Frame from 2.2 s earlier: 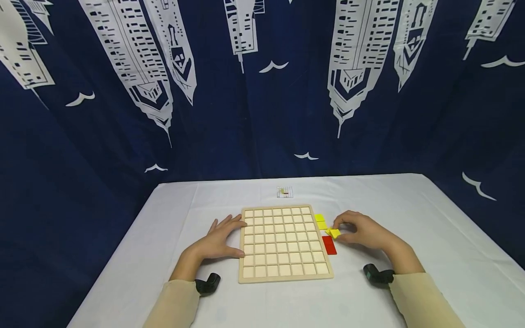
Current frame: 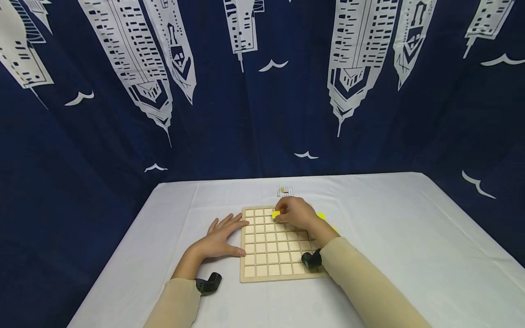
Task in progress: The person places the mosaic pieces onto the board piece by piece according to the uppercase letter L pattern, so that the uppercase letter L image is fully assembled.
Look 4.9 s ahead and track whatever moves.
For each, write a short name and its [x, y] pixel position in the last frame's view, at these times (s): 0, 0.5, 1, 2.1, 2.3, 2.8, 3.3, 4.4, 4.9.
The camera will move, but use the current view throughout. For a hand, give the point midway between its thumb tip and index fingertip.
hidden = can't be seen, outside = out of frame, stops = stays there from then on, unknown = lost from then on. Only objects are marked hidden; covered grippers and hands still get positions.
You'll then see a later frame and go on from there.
yellow square tile: [332, 231] [332, 231] [332, 231] [332, 231] [332, 231] [337, 229] [342, 223] [306, 215] [286, 218]
right hand: [281, 216] [276, 219] [276, 219] [332, 217] [338, 227] [342, 230] [349, 226] [313, 218] [294, 219]

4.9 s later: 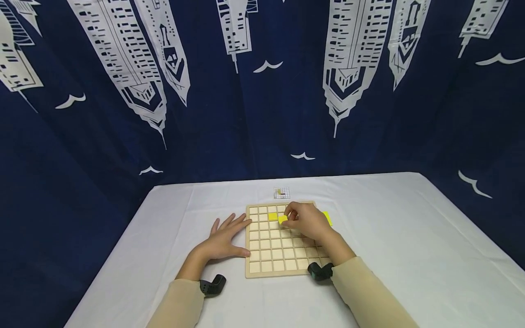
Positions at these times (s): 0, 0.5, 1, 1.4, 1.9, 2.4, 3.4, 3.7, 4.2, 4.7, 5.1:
yellow square tile: [330, 222] [330, 222] [330, 222] [330, 222] [330, 222] [329, 223] [328, 223] [328, 224] [328, 224] [321, 221] [309, 221]
right hand: [290, 221] [282, 226] [281, 227] [282, 226] [288, 221] [319, 209] [331, 223] [333, 224] [333, 226] [326, 222] [314, 221]

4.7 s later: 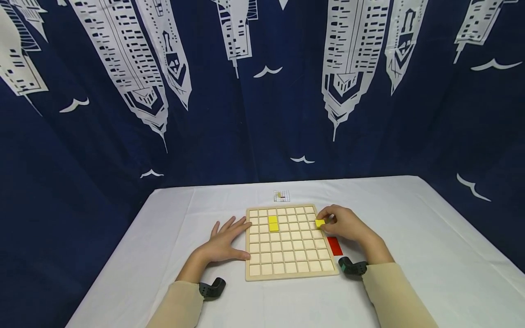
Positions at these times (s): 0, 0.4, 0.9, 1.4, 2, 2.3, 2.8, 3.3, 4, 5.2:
yellow square tile: [320, 223] [308, 223] [295, 226] [283, 233] [279, 235] [276, 235] stops
right hand: [325, 224] [313, 224] [301, 228] [290, 234] [287, 237] [284, 238] [283, 240] [295, 226] [325, 211] [331, 219]

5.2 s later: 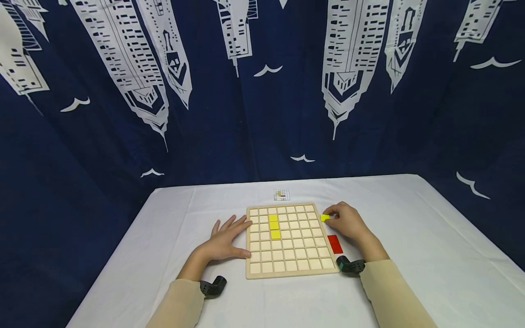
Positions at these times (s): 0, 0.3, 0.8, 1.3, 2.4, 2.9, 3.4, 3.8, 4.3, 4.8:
yellow square tile: [326, 218] [325, 217] [315, 216] [303, 217] [281, 240] [278, 243] stops
right hand: [331, 218] [330, 218] [321, 216] [309, 217] [287, 242] [285, 245] [283, 245] [285, 247] [300, 238] [328, 229]

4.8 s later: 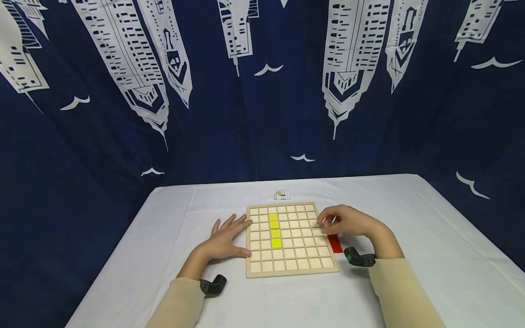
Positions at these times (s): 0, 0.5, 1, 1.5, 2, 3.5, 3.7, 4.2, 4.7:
red square tile: [333, 239] [333, 239] [333, 239] [333, 238] [329, 234] [291, 240] stops
right hand: [328, 228] [340, 234] [342, 239] [342, 240] [336, 236] [299, 242] stops

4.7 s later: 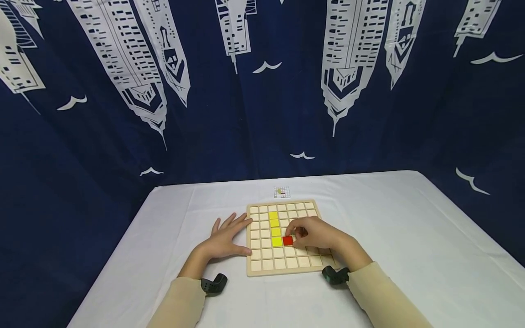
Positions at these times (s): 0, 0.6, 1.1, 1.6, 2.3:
red square tile: [337, 247] [337, 247] [337, 247] [335, 244] [333, 236]
right hand: [297, 240] [324, 239] [336, 242] [336, 242] [336, 237]

